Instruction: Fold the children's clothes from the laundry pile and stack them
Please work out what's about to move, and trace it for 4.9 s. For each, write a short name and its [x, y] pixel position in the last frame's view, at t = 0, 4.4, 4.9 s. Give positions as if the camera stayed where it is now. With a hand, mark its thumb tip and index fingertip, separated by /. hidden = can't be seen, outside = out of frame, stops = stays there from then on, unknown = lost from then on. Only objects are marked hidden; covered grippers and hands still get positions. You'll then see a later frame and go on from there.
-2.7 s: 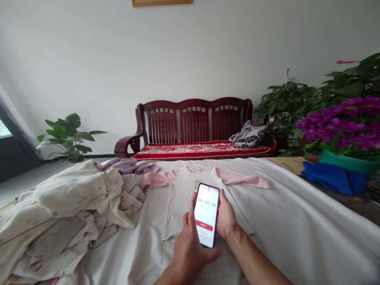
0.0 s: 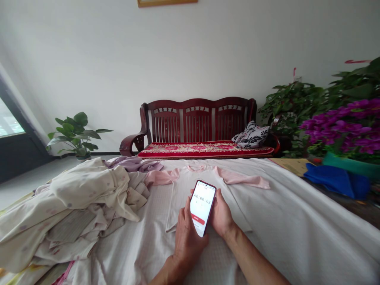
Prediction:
right hand: [216, 187]/[198, 186] [208, 194]/[208, 196] [211, 196]/[210, 194]

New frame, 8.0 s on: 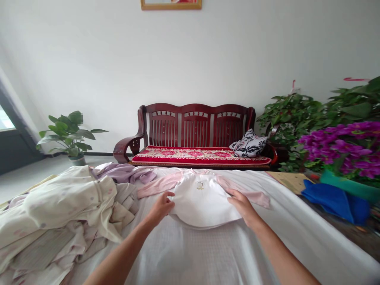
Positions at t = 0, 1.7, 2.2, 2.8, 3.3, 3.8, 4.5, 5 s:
white child's shirt with pink sleeves: [201, 199] [203, 219] stops
left hand: [172, 206]/[174, 197] [136, 183]/[137, 177] [176, 196]/[176, 189] [161, 188]/[161, 184] [125, 186]/[124, 181] [144, 213]/[148, 200] [143, 214]/[146, 206] [144, 212]/[146, 205]
right hand: [229, 198]/[225, 190] [279, 200]/[283, 195] [227, 200]/[224, 192] [240, 193]/[237, 188] [237, 195]/[234, 188] [258, 212]/[256, 201] [268, 212]/[267, 204] unknown

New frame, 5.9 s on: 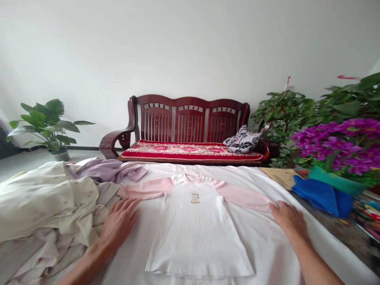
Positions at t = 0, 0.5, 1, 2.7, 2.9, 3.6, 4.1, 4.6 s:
left hand: [138, 209]/[142, 199] [188, 210]/[189, 194] [186, 181]/[189, 182] [179, 184]/[181, 179] [179, 185]/[181, 181] [178, 184]/[181, 180] [191, 191]/[191, 182] [190, 191]/[188, 181]

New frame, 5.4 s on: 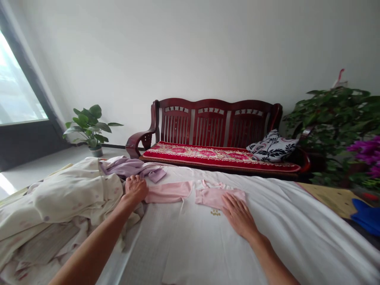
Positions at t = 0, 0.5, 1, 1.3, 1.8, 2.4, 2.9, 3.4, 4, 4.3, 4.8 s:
left hand: [144, 186]/[143, 185] [184, 179]/[182, 183] [213, 203]/[218, 195] [188, 202]/[193, 188] [186, 201]/[195, 191] [187, 204]/[197, 195] [207, 192]/[206, 184] [208, 201]/[208, 186] [210, 204]/[209, 191] [204, 204]/[205, 193] [213, 199]/[213, 190]
right hand: [223, 208]/[222, 197] [226, 205]/[222, 200] [222, 201]/[222, 192] [229, 200]/[229, 191] [239, 202]/[237, 191] [243, 204]/[240, 195] [221, 207]/[219, 193] [238, 205]/[239, 195] [236, 201]/[236, 192] [248, 199]/[245, 197] [219, 183]/[222, 182]

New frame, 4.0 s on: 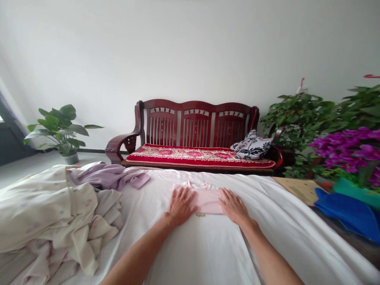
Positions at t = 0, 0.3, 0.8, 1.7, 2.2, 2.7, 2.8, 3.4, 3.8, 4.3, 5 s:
white child's shirt with pink sleeves: [201, 231] [201, 233] [200, 228] [202, 234] [202, 234] [202, 234] [202, 234] [202, 236] [202, 215] stops
left hand: [196, 206]/[195, 192] [189, 206]/[190, 195] [198, 201]/[199, 191] [199, 202]/[197, 188] [174, 226]/[185, 215] [146, 253]/[165, 247] [144, 257]/[163, 250] [151, 260]/[159, 257] [158, 228]/[160, 230] [162, 229]/[167, 219] [163, 240]/[168, 225]
right hand: [220, 200]/[221, 191] [231, 197]/[229, 195] [205, 183]/[208, 182] [219, 192]/[219, 184] [242, 219]/[237, 206] [248, 232]/[234, 216] [251, 240]/[233, 222] [243, 266]/[240, 268] [242, 235]/[240, 238] [242, 235]/[237, 223] [243, 251]/[235, 229]

